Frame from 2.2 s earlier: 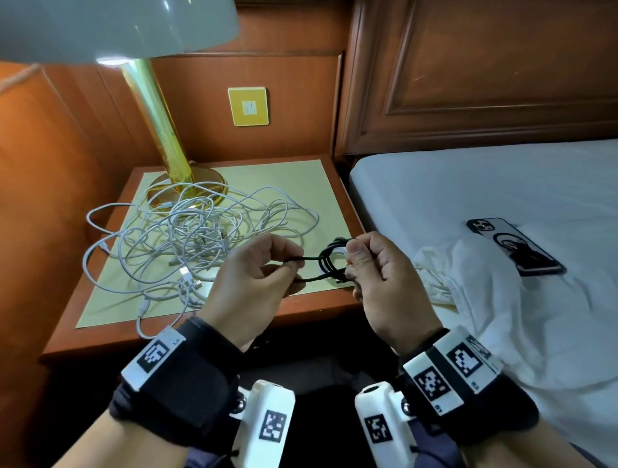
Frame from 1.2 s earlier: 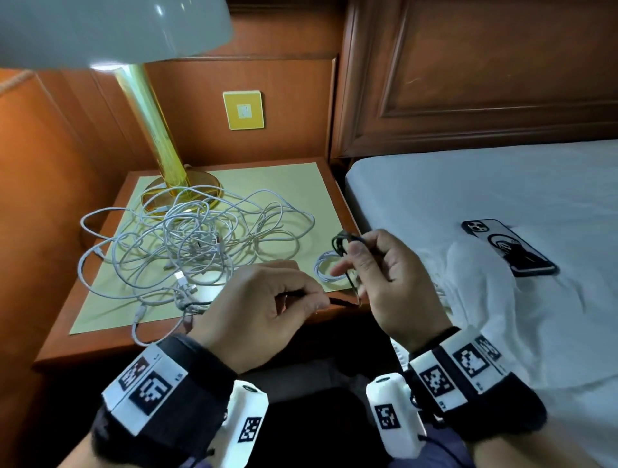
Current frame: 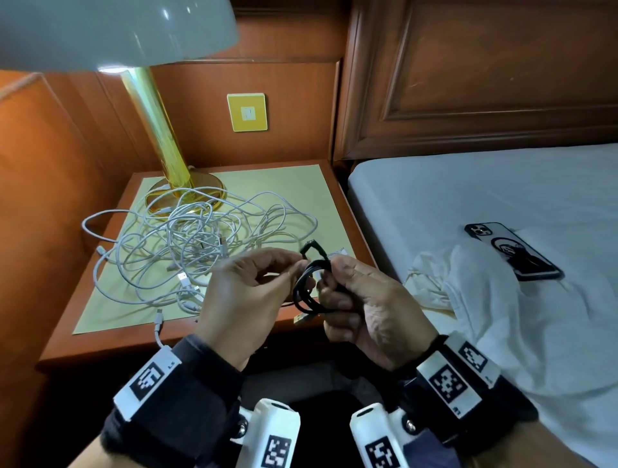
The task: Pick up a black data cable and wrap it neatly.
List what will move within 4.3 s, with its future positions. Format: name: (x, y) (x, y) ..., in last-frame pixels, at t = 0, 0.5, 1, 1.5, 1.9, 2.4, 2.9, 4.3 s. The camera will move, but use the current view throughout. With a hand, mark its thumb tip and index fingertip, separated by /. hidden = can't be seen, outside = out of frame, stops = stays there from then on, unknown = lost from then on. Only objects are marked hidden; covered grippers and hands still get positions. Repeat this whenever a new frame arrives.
black data cable: (312, 283) (323, 269) (313, 265) (335, 252) (388, 224) (384, 226) (341, 272) (330, 267)
left hand: (309, 263)/(311, 261) (317, 262)/(308, 249) (316, 267)/(312, 245) (286, 270)/(286, 268) (258, 261)/(278, 257) (330, 323)/(341, 330) (306, 267)/(323, 267) (323, 265)/(316, 254)
right hand: (332, 257)/(338, 283) (337, 252)/(335, 278) (333, 252)/(329, 278) (355, 237)/(349, 256) (418, 209)/(409, 235) (409, 218)/(403, 233) (349, 252)/(346, 270) (342, 253)/(328, 271)

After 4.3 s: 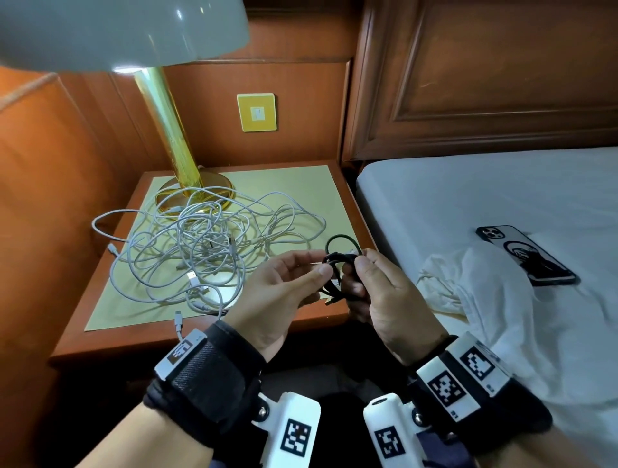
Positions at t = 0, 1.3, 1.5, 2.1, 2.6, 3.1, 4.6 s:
black data cable: (341, 269) (374, 245) (381, 234) (350, 247) (346, 254) (344, 255) (328, 261)
left hand: (334, 266)/(327, 256) (327, 262)/(336, 245) (328, 271)/(349, 271) (323, 263)/(317, 264) (317, 257)/(322, 247) (320, 259)/(328, 244) (340, 264)/(338, 253)
right hand: (353, 255)/(339, 273) (393, 231)/(380, 247) (402, 224)/(389, 239) (374, 231)/(356, 252) (366, 239)/(347, 251) (359, 240)/(347, 254) (346, 247)/(346, 246)

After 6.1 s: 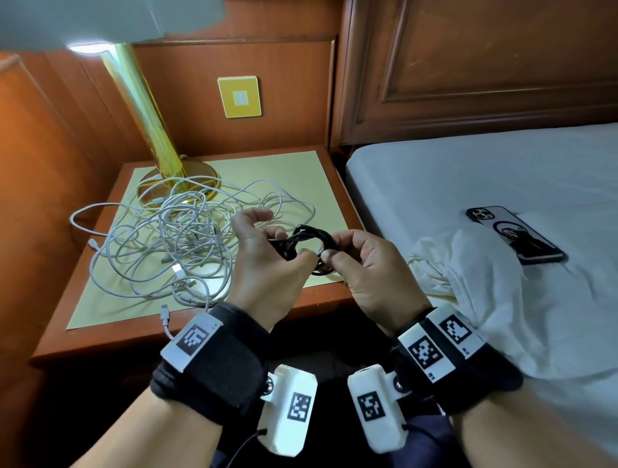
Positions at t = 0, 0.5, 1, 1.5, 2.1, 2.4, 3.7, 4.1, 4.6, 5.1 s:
black data cable: (311, 247) (313, 237) (317, 236) (316, 236) (318, 234) (338, 224) (329, 221) (327, 227) (328, 243) (345, 207)
left hand: (310, 246)/(275, 214) (319, 242)/(280, 215) (318, 251)/(298, 250) (312, 244)/(301, 248) (319, 256)/(295, 253) (322, 269)/(307, 263) (322, 236)/(313, 215) (320, 232)/(313, 222) (322, 240)/(324, 232) (307, 244)/(303, 239)
right hand: (325, 252)/(322, 248) (326, 246)/(329, 242) (327, 246)/(332, 240) (323, 249)/(326, 242) (326, 249)/(331, 242) (345, 232)/(348, 230) (342, 231)/(339, 235) (341, 234)/(338, 236) (338, 239)/(332, 247) (354, 199)/(354, 211)

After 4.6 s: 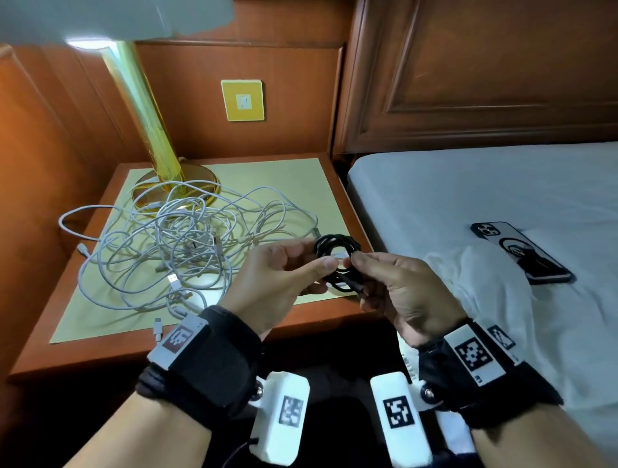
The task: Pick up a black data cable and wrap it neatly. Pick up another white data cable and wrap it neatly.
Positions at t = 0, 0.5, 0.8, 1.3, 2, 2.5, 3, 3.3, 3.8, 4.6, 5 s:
black data cable: (339, 261) (350, 219) (341, 227) stops
white data cable: hidden hidden hidden hidden hidden hidden hidden hidden (153, 269) (152, 305) (158, 297)
left hand: (333, 258)/(333, 247) (311, 256)/(306, 250) (323, 269)/(319, 264) (332, 266)/(332, 257) (270, 292)/(270, 278) (191, 343)/(190, 320) (172, 318)/(165, 307) (126, 315)/(123, 304) (63, 278)/(62, 298) (117, 295)/(123, 287) (88, 288)/(112, 285)
right hand: (350, 256)/(341, 264) (360, 210)/(360, 223) (349, 225)/(354, 233) (364, 206)/(370, 229) (301, 247)/(314, 255) (254, 254)/(282, 238) (194, 234)/(216, 268) (166, 250)/(196, 282) (152, 282)/(160, 260) (178, 316)/(152, 304) (186, 241)/(190, 271)

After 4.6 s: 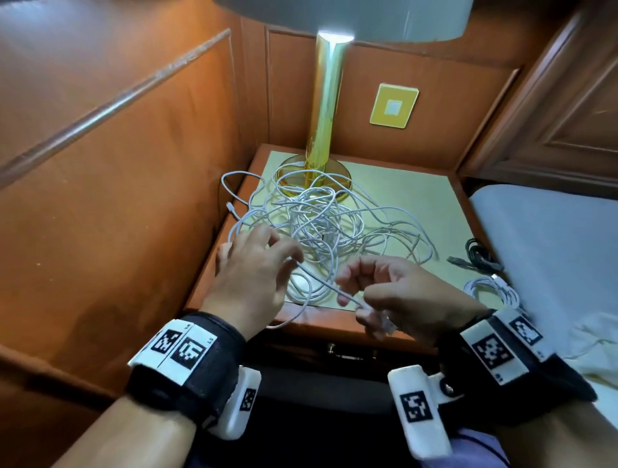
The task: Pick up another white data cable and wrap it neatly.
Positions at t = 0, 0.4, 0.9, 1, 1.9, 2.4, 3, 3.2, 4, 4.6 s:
white data cable: (333, 288) (342, 282) (339, 253) (346, 247) (349, 238) (353, 221) (331, 229) (333, 194) (338, 214) (414, 162)
left hand: (293, 268)/(303, 262) (299, 258)/(319, 261) (344, 301)/(323, 314) (327, 272)/(307, 293) (286, 239)/(279, 244) (296, 242)/(293, 234) (257, 220)/(250, 206) (222, 215)/(217, 203) (247, 218)/(250, 196) (285, 236)/(289, 227)
right hand: (370, 307)/(340, 287) (367, 235)/(360, 264) (339, 236)/(330, 219) (358, 233)/(351, 218) (392, 204)/(408, 218) (297, 297)/(323, 273) (322, 266)/(327, 281) (405, 181)/(419, 247) (320, 281)/(345, 240) (466, 175)/(449, 208)

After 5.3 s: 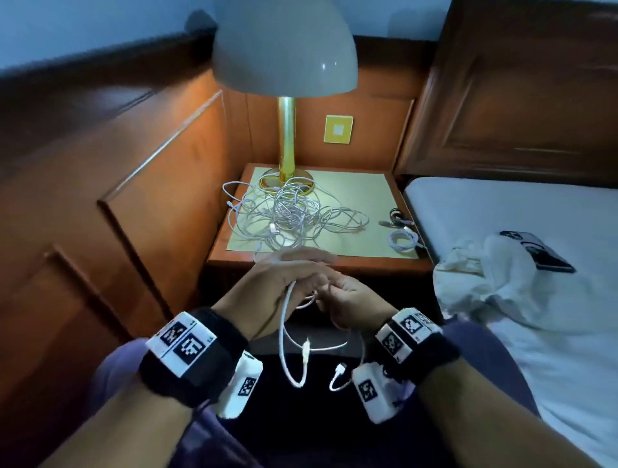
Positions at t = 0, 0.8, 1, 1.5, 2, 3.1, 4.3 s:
white data cable: (301, 314) (318, 252) (336, 254) (350, 293) (345, 291) (347, 284) (364, 271)
left hand: (325, 275)/(340, 272) (303, 254)/(306, 253) (296, 256)/(297, 257) (338, 290)/(344, 286) (331, 284)/(337, 289) (344, 273)/(348, 269) (342, 287)/(344, 272)
right hand: (312, 291)/(303, 291) (403, 246)/(407, 271) (453, 236)/(455, 244) (364, 293)/(353, 299) (375, 303)/(341, 296) (362, 281)/(355, 277) (384, 268)/(375, 280)

